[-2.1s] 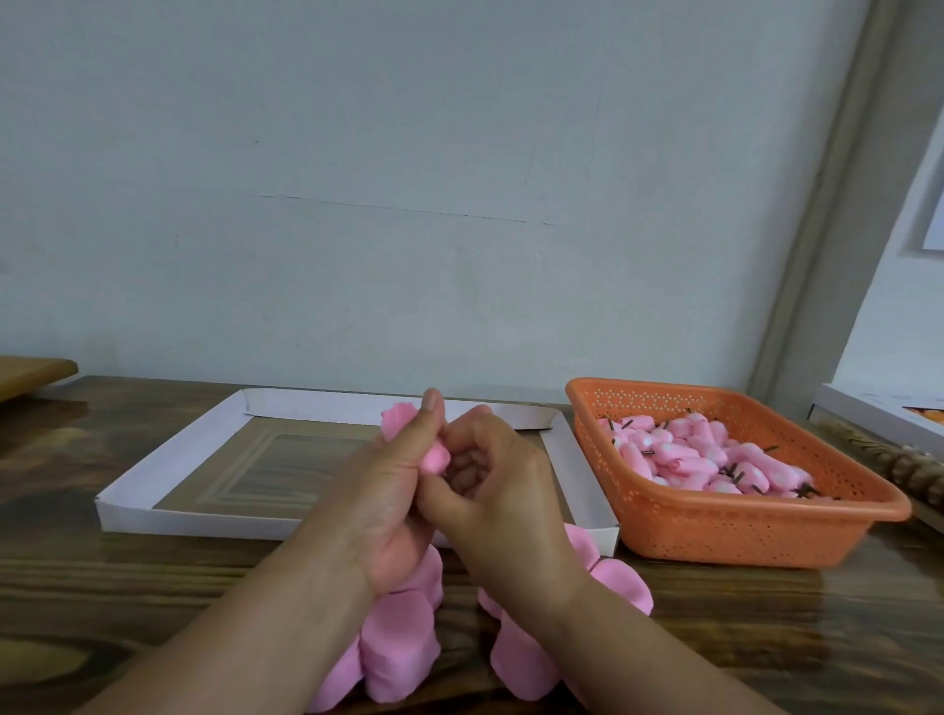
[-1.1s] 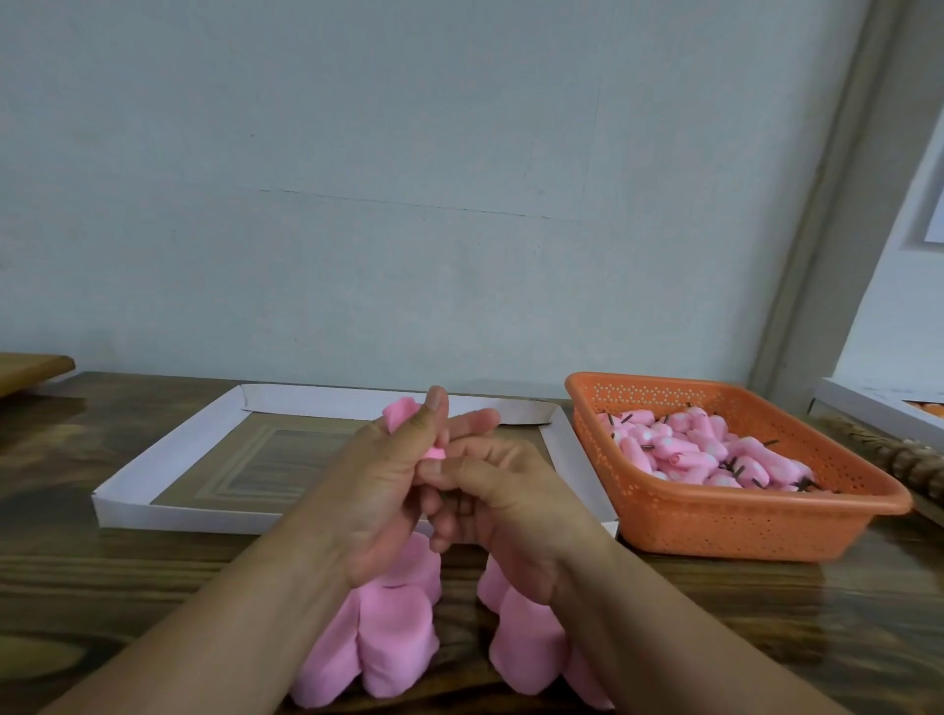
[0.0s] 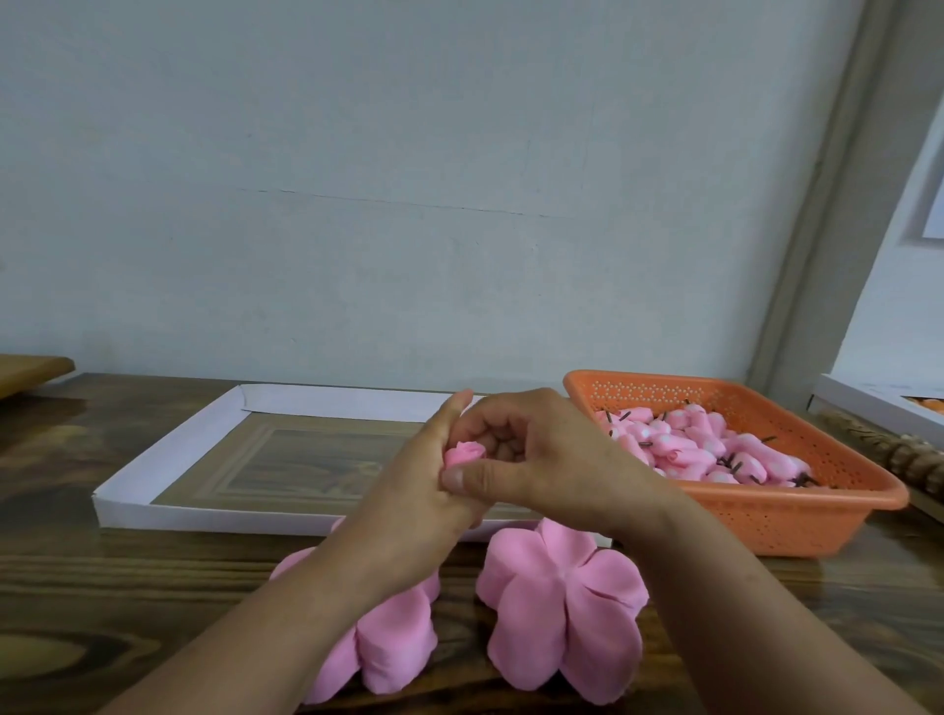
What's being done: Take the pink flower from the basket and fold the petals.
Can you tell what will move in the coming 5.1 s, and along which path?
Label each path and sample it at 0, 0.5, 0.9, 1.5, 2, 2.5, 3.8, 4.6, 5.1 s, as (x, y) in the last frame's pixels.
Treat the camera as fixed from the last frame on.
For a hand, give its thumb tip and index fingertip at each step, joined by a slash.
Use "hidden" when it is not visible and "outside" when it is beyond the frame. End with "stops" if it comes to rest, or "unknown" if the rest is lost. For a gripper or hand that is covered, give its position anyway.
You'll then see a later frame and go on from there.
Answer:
pink flower bud with stem: (463, 456) (474, 440) (467, 449) (499, 448) (560, 434) (569, 426) (569, 424) (577, 418) (586, 401)
pink five-petal sheet: (563, 574) (563, 574) (563, 574) (563, 574) (563, 574) (563, 574) (563, 575) (566, 575) (552, 526)
left hand: (493, 475)/(484, 393) (523, 473)/(543, 436) (511, 487)/(529, 480) (543, 470)/(539, 465) (533, 535)/(535, 519) (525, 532)/(527, 525) (542, 505)/(523, 499) (562, 517)/(562, 518) (529, 473)/(533, 482)
right hand: (441, 481)/(446, 468) (462, 438)/(470, 451) (455, 446)/(464, 461) (485, 445)/(491, 459) (555, 407)/(562, 427) (570, 398)/(572, 416) (571, 400)/(573, 423) (579, 398)/(583, 417) (592, 374)/(593, 392)

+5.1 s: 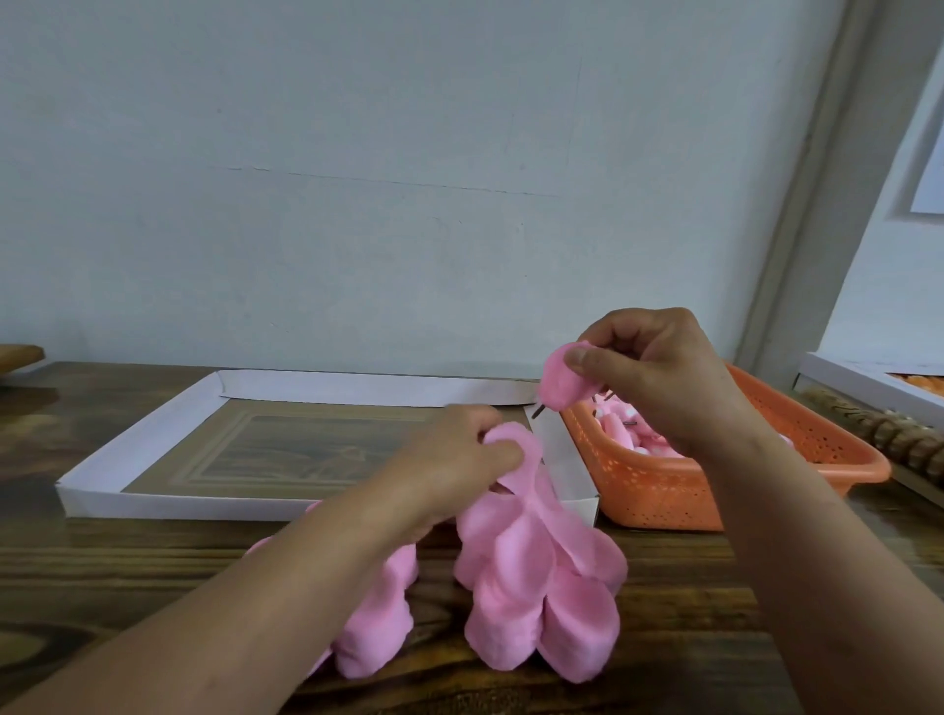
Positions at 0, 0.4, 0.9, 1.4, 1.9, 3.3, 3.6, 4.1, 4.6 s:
pink flower bud with stem: (563, 377) (533, 398) (505, 423) (494, 439) (484, 434) (467, 464) (464, 469) (476, 467) (484, 462)
pink five-petal sheet: (527, 504) (495, 454) (479, 460) (476, 472) (469, 464) (461, 482) (460, 486) (467, 484) (475, 484)
left hand: (507, 452)/(511, 461) (467, 425)/(486, 426) (491, 430)/(495, 434) (488, 450)/(490, 452) (451, 427)/(482, 421) (448, 462)/(458, 482) (446, 465)/(459, 483) (459, 444)/(474, 468) (475, 458)/(484, 457)
right hand: (570, 349)/(571, 368) (531, 375)/(538, 390) (505, 398)/(514, 412) (491, 414)/(502, 427) (491, 409)/(501, 424) (471, 436)/(483, 452) (464, 443)/(470, 456) (475, 441)/(489, 450) (478, 439)/(501, 438)

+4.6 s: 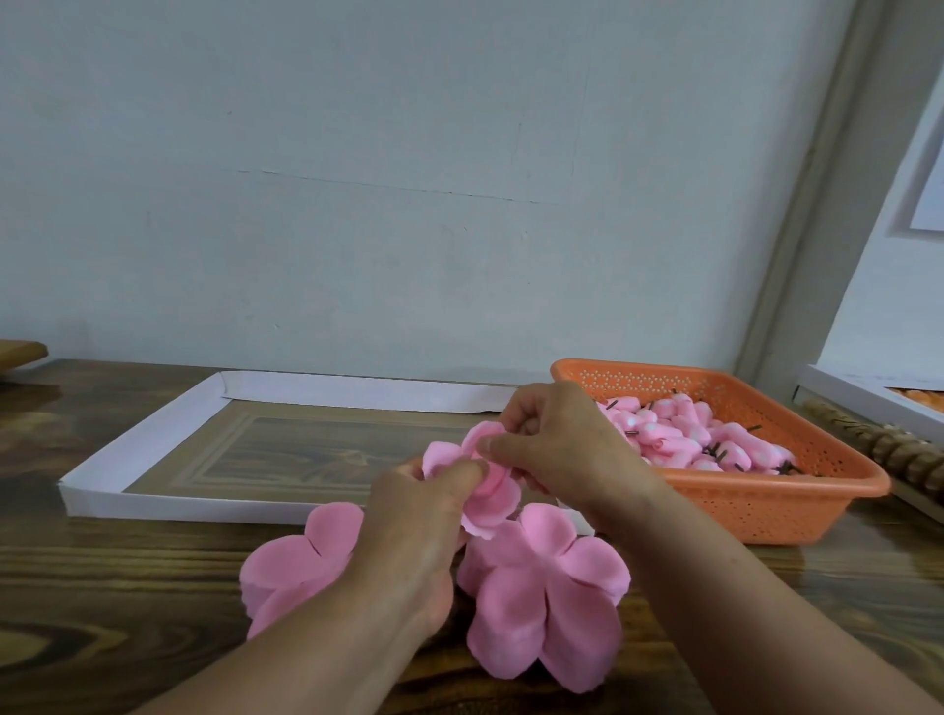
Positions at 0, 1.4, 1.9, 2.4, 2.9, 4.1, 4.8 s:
left hand: (480, 465)/(488, 464) (484, 461)/(500, 478) (499, 450)/(510, 465) (489, 446)/(498, 453) (494, 443)/(495, 447) (476, 461)/(508, 451) (479, 466)/(492, 461)
right hand: (483, 446)/(507, 446) (494, 454)/(484, 440) (487, 446)/(491, 436) (488, 451)/(481, 427) (483, 453)/(483, 435) (491, 461)/(486, 433) (487, 473)/(478, 465)

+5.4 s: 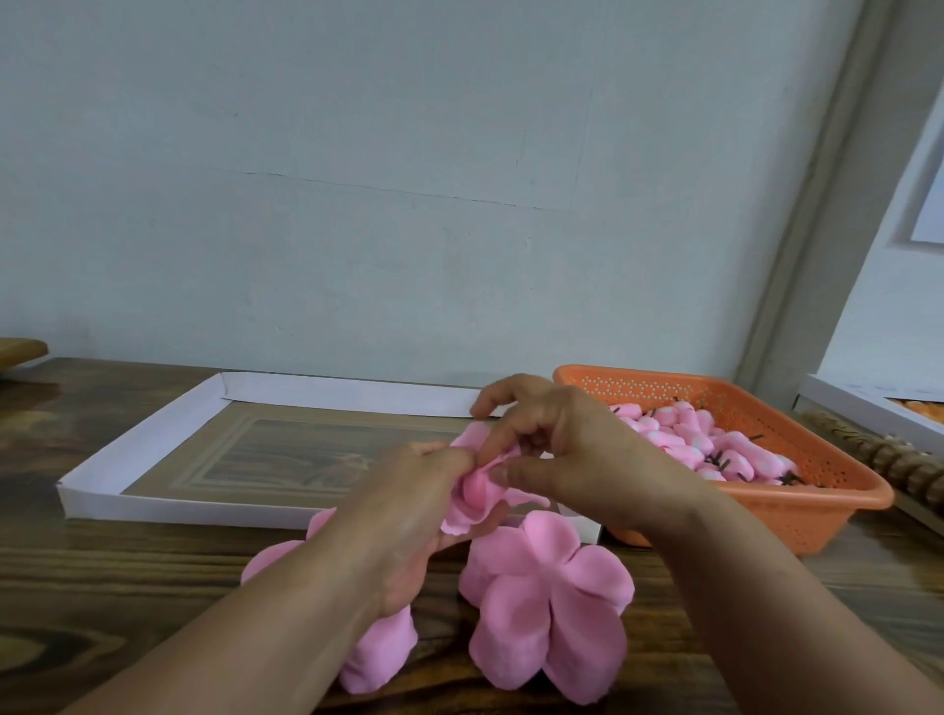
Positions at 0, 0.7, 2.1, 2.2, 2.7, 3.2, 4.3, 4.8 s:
pink flower bud with stem: (478, 484) (492, 476) (492, 467) (489, 466) (483, 482) (485, 487) (493, 482) (493, 485)
pink five-petal sheet: (475, 498) (476, 499) (486, 474) (482, 474) (470, 491) (474, 505) (482, 507) (485, 512)
left hand: (480, 470)/(511, 471) (501, 484)/(524, 470) (496, 484)/(509, 471) (474, 459)/(502, 461) (442, 441)/(480, 459) (474, 455)/(500, 482) (487, 495)/(512, 497) (501, 491)/(510, 497)
right hand: (492, 479)/(470, 478) (497, 463)/(480, 432) (509, 446)/(504, 446) (508, 445)/(503, 445) (503, 465)/(494, 459) (496, 469)/(488, 471) (494, 462)/(497, 458) (500, 463)/(495, 460)

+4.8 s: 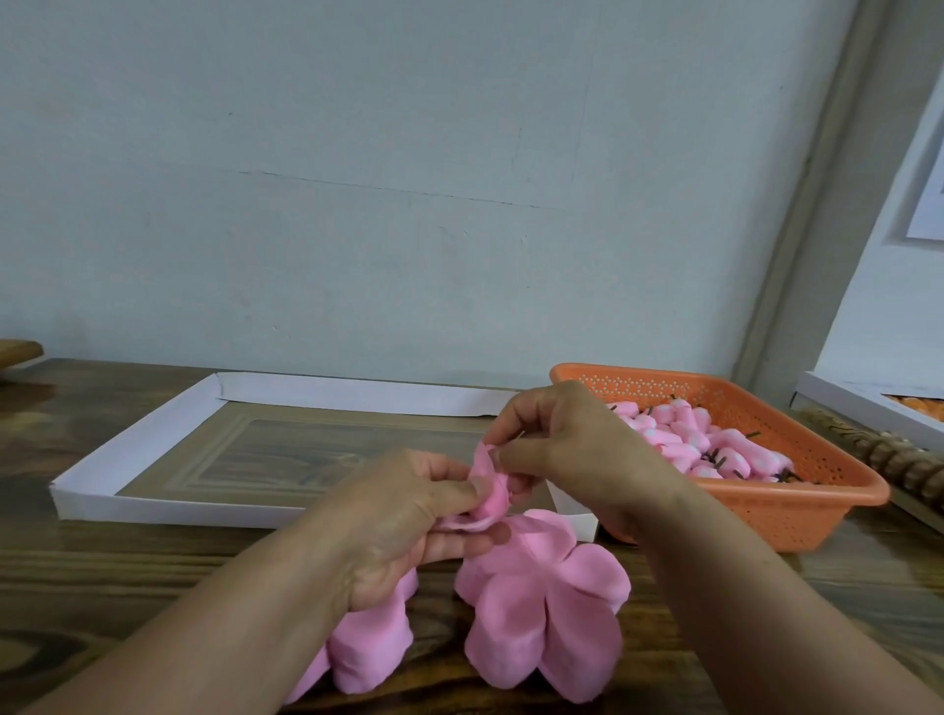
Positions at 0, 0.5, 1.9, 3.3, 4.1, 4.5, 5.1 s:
pink flower bud with stem: (488, 484) (491, 490) (503, 457) (489, 468) (496, 457) (499, 460) (475, 431)
pink five-petal sheet: (479, 510) (482, 512) (506, 475) (492, 490) (495, 485) (499, 490) (478, 465)
left hand: (495, 489)/(505, 495) (494, 496)/(507, 504) (494, 478)/(498, 457) (491, 469)/(495, 449) (499, 453)/(520, 455) (504, 456)/(521, 479) (475, 433)/(486, 444)
right hand: (495, 461)/(490, 458) (505, 483)/(481, 463) (515, 440)/(514, 439) (503, 458)/(492, 454) (496, 432)/(495, 432) (489, 428)/(496, 435) (503, 410)/(484, 401)

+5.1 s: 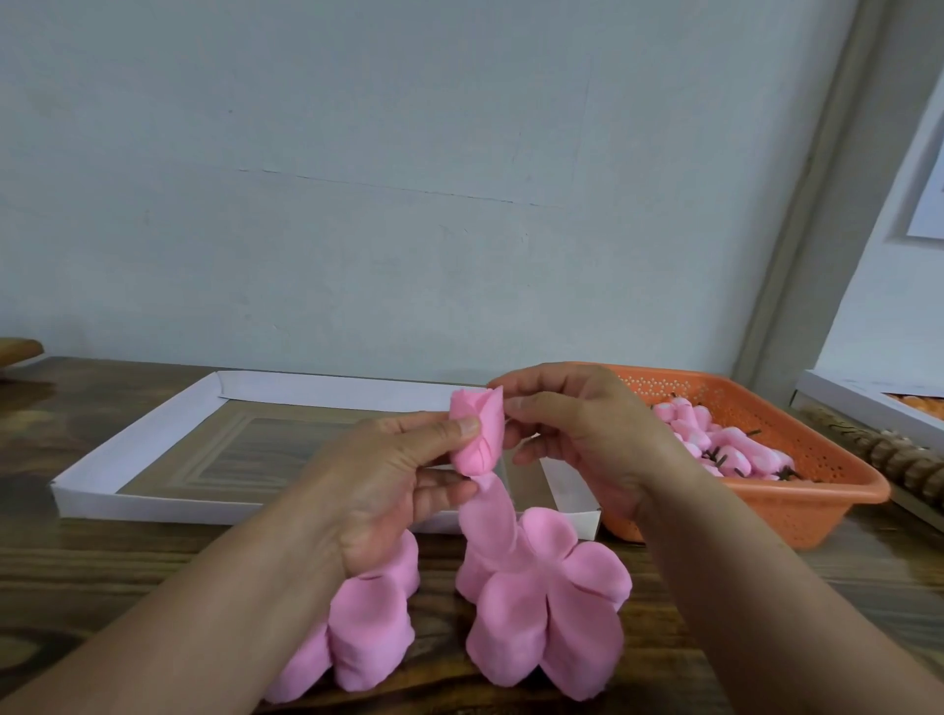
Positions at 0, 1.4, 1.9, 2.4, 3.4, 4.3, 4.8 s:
pink five-petal sheet: (479, 463) (474, 463) (469, 457) (468, 456) (476, 439) (478, 432) (483, 424)
left hand: (477, 431)/(488, 442) (476, 436)/(487, 426) (470, 421)/(467, 430) (468, 421)/(469, 430) (481, 452)/(489, 429) (483, 438)/(489, 423) (472, 408)/(494, 408)
right hand: (504, 408)/(485, 399) (505, 420)/(496, 397) (519, 459)/(477, 409) (505, 468)/(472, 425) (477, 442)/(492, 446) (469, 438)/(478, 434) (477, 426)/(492, 431)

